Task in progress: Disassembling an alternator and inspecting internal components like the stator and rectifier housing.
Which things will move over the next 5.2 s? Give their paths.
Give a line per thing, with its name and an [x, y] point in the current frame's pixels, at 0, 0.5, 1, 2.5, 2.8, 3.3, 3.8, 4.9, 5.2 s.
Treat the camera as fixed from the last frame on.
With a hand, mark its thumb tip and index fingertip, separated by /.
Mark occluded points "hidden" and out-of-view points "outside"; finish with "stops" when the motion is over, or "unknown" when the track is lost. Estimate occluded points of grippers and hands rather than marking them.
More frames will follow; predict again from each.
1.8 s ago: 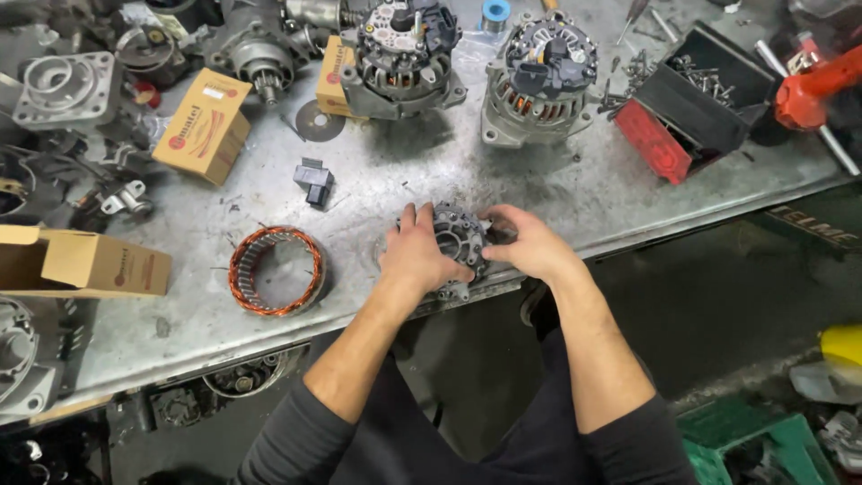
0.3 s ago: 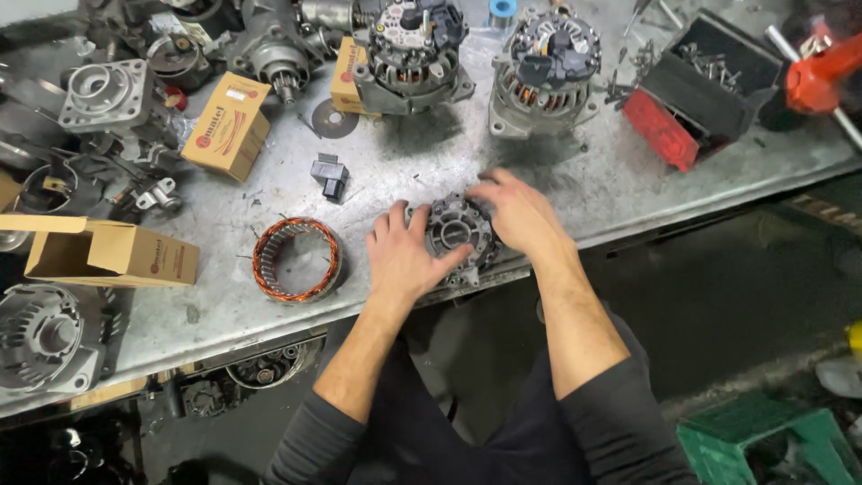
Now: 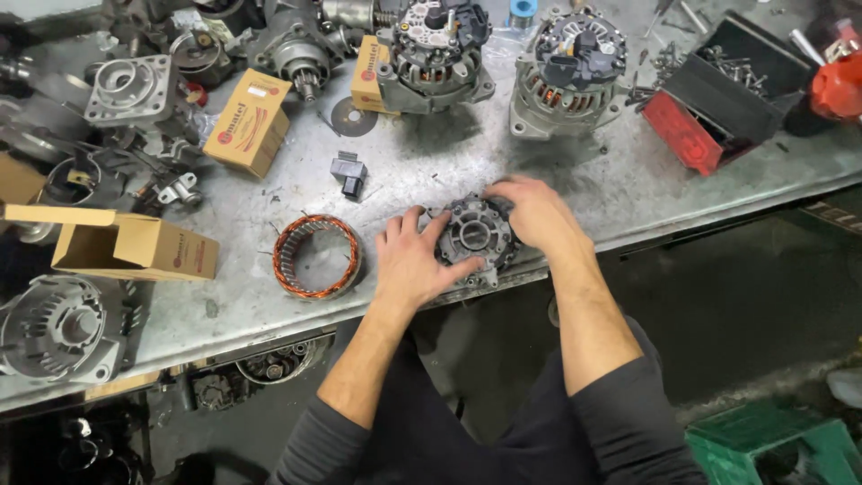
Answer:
round grey alternator housing: [474, 238] [458, 230] stops
open Unatel cardboard box: [135, 245] [135, 245] [135, 245] [135, 245] [135, 245] [120, 210] [147, 220] [137, 222] [114, 216]
left hand: [479, 263]/[443, 211] [449, 275]/[419, 233] [200, 326]/[184, 317] [367, 404]/[337, 353] [366, 405]/[339, 354] [59, 212]/[63, 194] [123, 218]/[127, 200] [51, 205]/[38, 198] [12, 228]/[1, 228]
right hand: [522, 204]/[491, 186] [516, 203]/[490, 186] [493, 211]/[493, 187] [523, 222]/[522, 202] [495, 232]/[501, 221] [491, 233]/[495, 221] [491, 237]/[495, 222] [415, 243]/[425, 206] [149, 281]/[164, 169]

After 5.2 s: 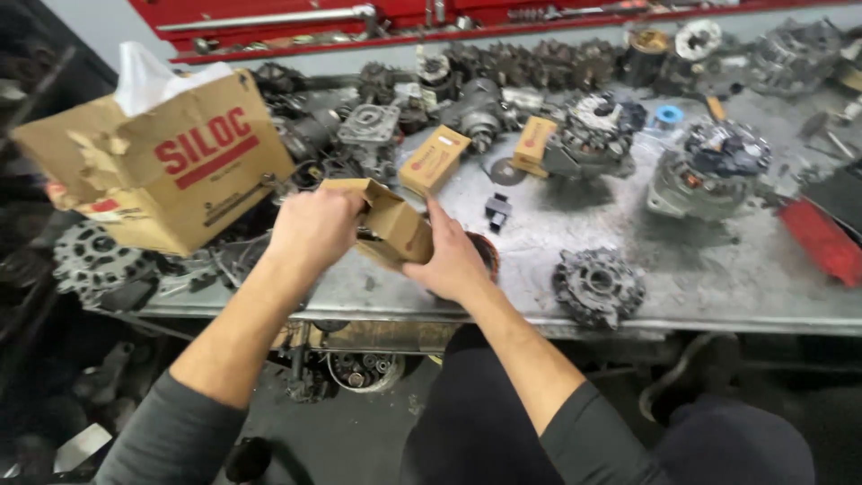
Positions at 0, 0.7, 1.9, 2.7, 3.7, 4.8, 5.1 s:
round grey alternator housing: [598, 286] [598, 286] [604, 299] [603, 306] stops
open Unatel cardboard box: [388, 226] [397, 202] [470, 211] stops
white and black rectifier plate: hidden [348, 333] [679, 287] [618, 285] stops
left hand: [350, 219]/[342, 219] [315, 335]/[316, 334] [597, 330]/[584, 258] [594, 285]/[591, 276] [600, 310]/[581, 270] [622, 344]/[621, 273] [623, 346]/[623, 285]
right hand: [404, 270]/[433, 201] [391, 291]/[405, 247] [699, 289]/[704, 275] [635, 288]/[631, 286] [627, 299]/[652, 279] [648, 326]/[652, 312] [658, 306]/[659, 298]

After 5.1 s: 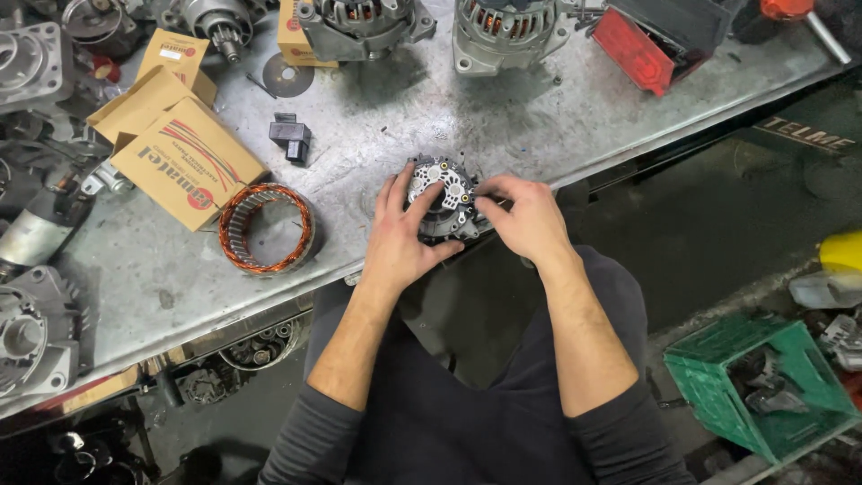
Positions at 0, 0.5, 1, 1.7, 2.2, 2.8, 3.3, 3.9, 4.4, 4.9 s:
round grey alternator housing: [443, 203] [439, 205] [437, 201] [427, 204] [421, 201] [404, 196] [402, 193] [405, 202] [405, 210] [407, 213]
white and black rectifier plate: [442, 187] [440, 189] [437, 186] [427, 191] [422, 186] [406, 185] [407, 186] [407, 198] [408, 204] [411, 204]
left hand: [456, 252]/[439, 185] [454, 252]/[438, 181] [456, 251]/[439, 184] [431, 255]/[430, 195] [452, 243]/[416, 187] [396, 250]/[398, 193] [417, 233]/[402, 189] [422, 243]/[415, 192] [412, 251]/[417, 201] [419, 263]/[390, 197]
right hand: [480, 199]/[481, 187] [482, 188]/[479, 181] [488, 177]/[482, 171] [465, 221]/[466, 196] [458, 212]/[461, 195] [451, 224]/[453, 198] [441, 221]/[448, 178] [432, 233]/[442, 184] [430, 236]/[430, 187] [432, 236]/[437, 187]

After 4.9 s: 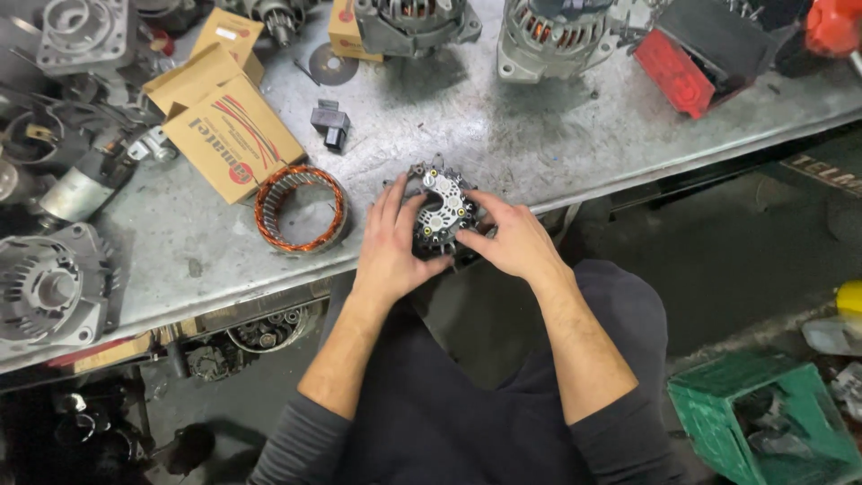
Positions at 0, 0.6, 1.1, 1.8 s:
round grey alternator housing: [438, 213] [444, 244] [462, 443] [469, 363]
white and black rectifier plate: [443, 205] [449, 234] [467, 450] [442, 391]
left hand: [444, 262]/[424, 196] [439, 302]/[428, 238] outside/[417, 480] [435, 411]/[410, 363]
right hand: [460, 237]/[469, 191] [473, 229]/[475, 216] [480, 446]/[511, 389] [453, 397]/[512, 362]

